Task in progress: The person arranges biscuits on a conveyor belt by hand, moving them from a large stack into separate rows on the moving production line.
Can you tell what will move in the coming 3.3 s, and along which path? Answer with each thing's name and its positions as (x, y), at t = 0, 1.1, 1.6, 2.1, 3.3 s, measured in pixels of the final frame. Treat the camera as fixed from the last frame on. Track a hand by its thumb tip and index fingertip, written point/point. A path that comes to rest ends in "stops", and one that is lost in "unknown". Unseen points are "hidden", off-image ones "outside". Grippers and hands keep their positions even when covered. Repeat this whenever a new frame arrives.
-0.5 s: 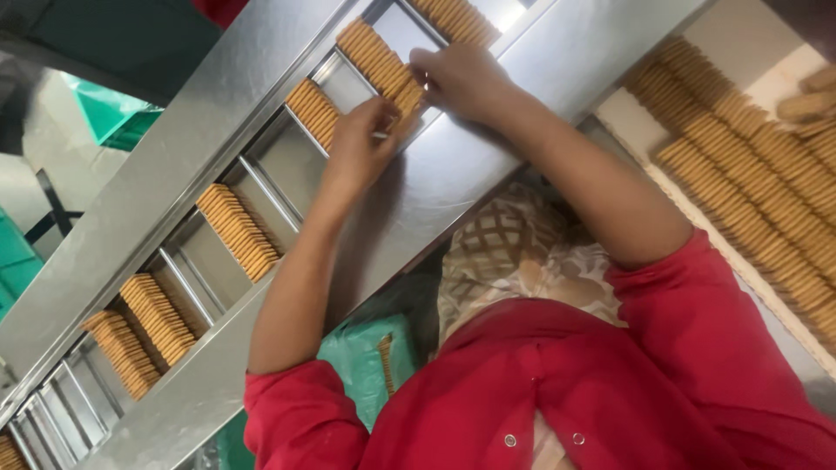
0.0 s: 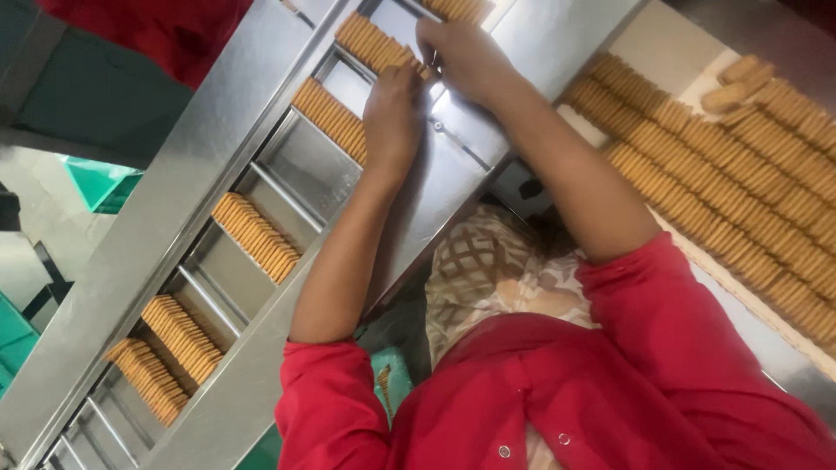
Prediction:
stack of golden biscuits: hidden (622, 217) (321, 114) (410, 74) hidden
left hand: (423, 85)/(418, 72) (584, 212)/(595, 183) (324, 92)/(301, 70) (537, 185)/(544, 168) (341, 113)/(321, 88)
right hand: (437, 56)/(435, 51) (613, 234)/(630, 198) (358, 142)/(350, 89) (550, 282)/(595, 230) (394, 172)/(398, 127)

